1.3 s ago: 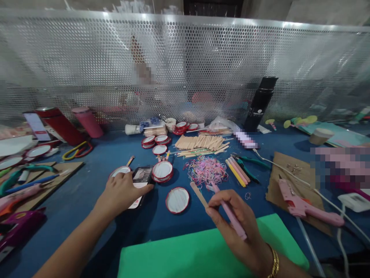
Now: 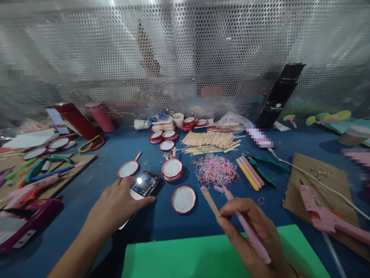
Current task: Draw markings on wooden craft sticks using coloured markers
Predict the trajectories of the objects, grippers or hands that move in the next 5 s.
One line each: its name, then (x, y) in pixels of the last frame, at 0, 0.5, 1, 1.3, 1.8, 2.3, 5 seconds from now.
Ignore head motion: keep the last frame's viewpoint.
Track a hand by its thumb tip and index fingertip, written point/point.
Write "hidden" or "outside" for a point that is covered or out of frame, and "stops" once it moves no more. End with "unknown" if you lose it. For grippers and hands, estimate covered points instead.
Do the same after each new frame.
wooden craft stick: (212, 205) (212, 205) (212, 206) (211, 206) (211, 206) (212, 206) (219, 196)
pink marker: (245, 225) (245, 225) (246, 227) (245, 227) (246, 226) (246, 227) (247, 209)
black smartphone: (136, 198) (136, 198) (137, 198) (137, 198) (138, 198) (137, 198) (160, 185)
left hand: (153, 194)/(136, 181) (153, 194)/(136, 181) (153, 192)/(139, 179) (153, 192)/(139, 179) (153, 192)/(139, 179) (154, 191)/(139, 178) (158, 176)/(159, 163)
right hand: (225, 219)/(225, 215) (224, 220)/(225, 216) (225, 220)/(224, 216) (225, 221)/(225, 216) (225, 220)/(225, 217) (225, 220)/(225, 217) (225, 205)/(229, 200)

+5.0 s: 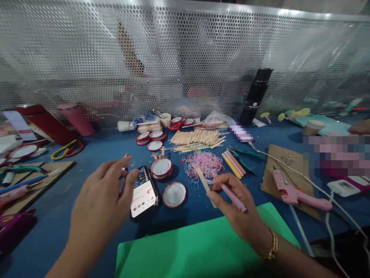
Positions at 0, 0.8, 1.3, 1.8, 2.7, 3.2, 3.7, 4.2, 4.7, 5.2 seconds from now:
wooden craft stick: (206, 186) (214, 183) (211, 182) stops
pink marker: (230, 193) (240, 165) (231, 177) (232, 176) (229, 178) (227, 177) (228, 177) (228, 176) (234, 172) (232, 174)
left hand: (147, 173)/(147, 162) (216, 176)/(217, 185) (216, 178)/(219, 182) (218, 177)/(215, 190) (220, 178)/(218, 192) (218, 179)/(216, 193) stops
right hand: (211, 193)/(214, 188) (232, 165)/(228, 162) (218, 170)/(217, 171) (220, 169)/(221, 174) (219, 171)/(219, 177) (218, 171)/(219, 177) (217, 171)/(218, 177) (219, 169)/(220, 175) (223, 166)/(221, 167) (222, 168)/(220, 172)

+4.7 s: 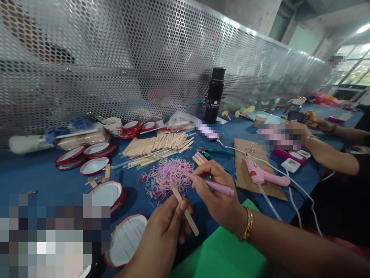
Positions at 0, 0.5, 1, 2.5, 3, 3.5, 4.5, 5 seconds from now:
pink marker: (210, 184) (208, 187) (205, 187) (203, 185) (205, 183) (203, 185) (203, 187) (206, 185)
right hand: (195, 178)/(194, 180) (195, 182)/(193, 188) (196, 183)/(196, 192) (195, 182)/(195, 190) (196, 180)/(197, 189) (195, 182)/(197, 191) stops

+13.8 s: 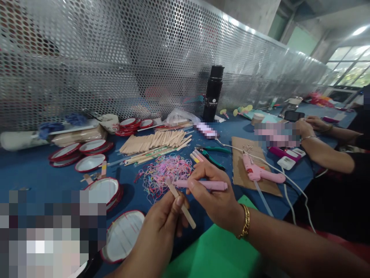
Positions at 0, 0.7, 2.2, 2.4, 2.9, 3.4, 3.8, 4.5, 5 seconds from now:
pink marker: (201, 185) (199, 186) (210, 171) (209, 169) (211, 173) (215, 174) (212, 174) (203, 187) (202, 186)
right hand: (192, 180)/(194, 189) (192, 183)/(194, 192) (200, 169)/(198, 164) (199, 169)/(194, 163) (201, 175)/(193, 166) (209, 171)/(195, 163) (208, 173)/(193, 163) (194, 183)/(195, 190) (192, 181)/(192, 190)

